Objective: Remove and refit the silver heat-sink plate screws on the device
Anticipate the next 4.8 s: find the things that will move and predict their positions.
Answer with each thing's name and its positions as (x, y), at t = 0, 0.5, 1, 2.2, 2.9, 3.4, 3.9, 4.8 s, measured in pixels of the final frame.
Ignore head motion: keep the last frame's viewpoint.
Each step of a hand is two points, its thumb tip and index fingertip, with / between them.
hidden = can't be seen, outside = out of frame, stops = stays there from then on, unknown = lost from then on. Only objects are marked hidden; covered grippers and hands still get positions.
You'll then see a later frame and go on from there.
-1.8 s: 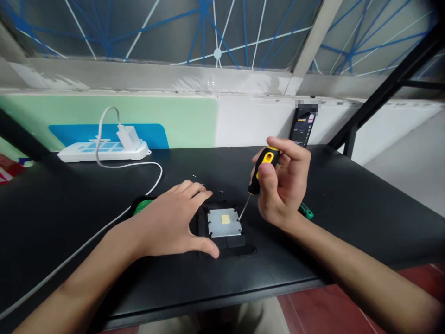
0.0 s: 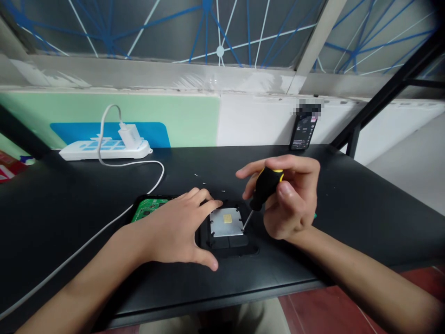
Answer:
right hand: (280, 184)/(273, 165) (255, 178)/(263, 167) (282, 187)/(266, 177) (272, 190)/(265, 174) (254, 188)/(259, 171) (247, 198)/(259, 178) (271, 186)/(262, 168) (272, 187)/(262, 170)

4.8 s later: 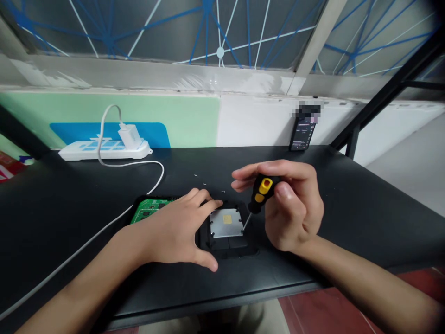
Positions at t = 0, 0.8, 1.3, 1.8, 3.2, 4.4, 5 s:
right hand: (273, 187)/(262, 170) (267, 190)/(268, 175) (266, 188)/(266, 167) (243, 195)/(258, 176) (261, 195)/(271, 180) (275, 193)/(270, 178) (280, 184)/(270, 169)

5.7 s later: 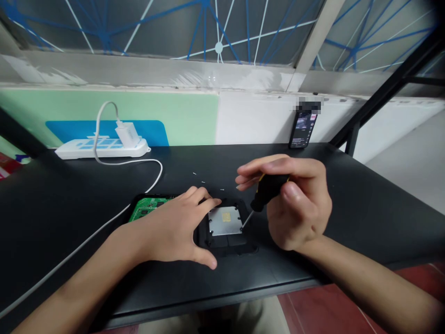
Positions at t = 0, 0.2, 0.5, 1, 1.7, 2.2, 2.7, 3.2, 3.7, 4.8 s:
black and yellow screwdriver: (261, 198) (259, 198) (263, 198) (255, 198) (257, 193) (260, 181) (257, 158) (248, 162) (249, 161) (256, 158)
small dark screw: (241, 229) (241, 229) (241, 230) (240, 230) (241, 230) (241, 221) (227, 188) stops
left hand: (216, 264)/(222, 203) (214, 262)/(223, 204) (216, 263)/(223, 202) (215, 264)/(222, 203) (215, 263)/(223, 204) (216, 265)/(224, 205) (215, 276)/(226, 206) (225, 212)/(217, 191) (228, 220)/(226, 192) (229, 223)/(226, 195)
right hand: (280, 187)/(268, 169) (258, 197)/(261, 176) (289, 182)/(270, 169) (264, 186)/(269, 166) (275, 186)/(262, 158) (264, 165)/(270, 141) (270, 142)/(280, 129) (255, 149)/(266, 137) (259, 145)/(266, 137) (269, 139)/(276, 132)

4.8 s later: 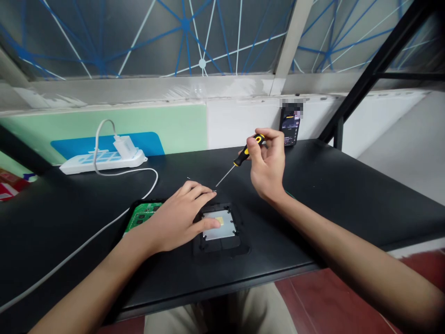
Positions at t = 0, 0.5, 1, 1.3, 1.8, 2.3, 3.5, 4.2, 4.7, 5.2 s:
black and yellow screwdriver: (241, 159) (243, 174) (224, 194) (221, 197) (218, 199) (223, 198) (217, 197) (213, 193) (211, 201) (211, 199)
left hand: (220, 220)/(218, 196) (218, 258)/(216, 204) (213, 271)/(209, 215) (217, 275)/(211, 212) (224, 273)/(215, 214) (225, 273)/(215, 211) (225, 273)/(212, 214) (224, 273)/(218, 214) (226, 271)/(223, 209) (226, 272)/(228, 203)
right hand: (249, 141)/(256, 134) (245, 148)/(248, 138) (222, 188)/(231, 161) (220, 190)/(228, 163) (219, 193)/(225, 167) (221, 193)/(229, 164) (233, 182)/(220, 167) (206, 198)/(213, 173) (216, 194)/(209, 177) (204, 209)/(210, 185)

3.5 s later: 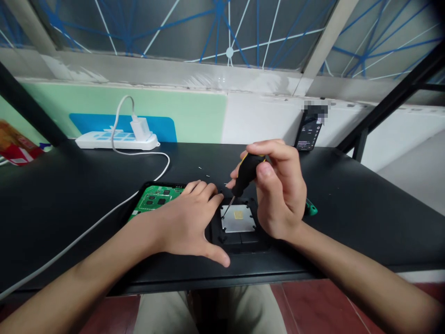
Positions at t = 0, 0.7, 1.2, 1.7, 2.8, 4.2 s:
left hand: (231, 266)/(221, 206) (230, 265)/(227, 207) (232, 263)/(233, 203) (233, 265)/(240, 197) (230, 263)/(232, 205) (233, 260)/(238, 204)
right hand: (260, 169)/(251, 150) (228, 183)/(243, 155) (242, 179)/(240, 159) (226, 193)/(240, 167) (244, 181)/(242, 153) (231, 188)/(241, 154)

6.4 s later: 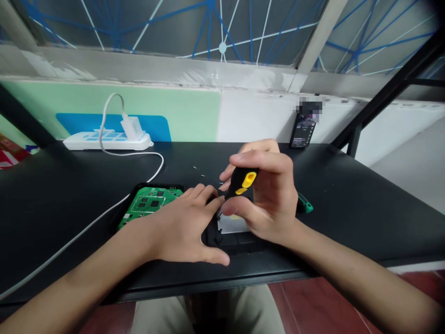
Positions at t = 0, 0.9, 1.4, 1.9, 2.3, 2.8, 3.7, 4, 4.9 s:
black and yellow screwdriver: (236, 188) (233, 181) (233, 182) (233, 179) (233, 184) (234, 186) (232, 180) (247, 174) (243, 156)
small dark screw: (219, 217) (218, 218) (217, 218) (217, 219) (217, 219) (217, 219) (217, 218) (219, 216) (220, 180)
left hand: (229, 260)/(234, 205) (231, 262)/(237, 203) (229, 262)/(231, 205) (230, 262)/(232, 203) (230, 261)/(235, 203) (228, 260)/(232, 204) (231, 261)/(232, 204) (231, 260)/(229, 204) (230, 205)/(226, 188)
right hand: (217, 203)/(232, 160) (229, 188)/(234, 155) (229, 184)/(237, 151) (225, 187)/(232, 154) (237, 184)/(236, 151) (241, 184)/(238, 156) (234, 179)/(237, 142) (261, 160)/(269, 124) (250, 143)/(260, 129)

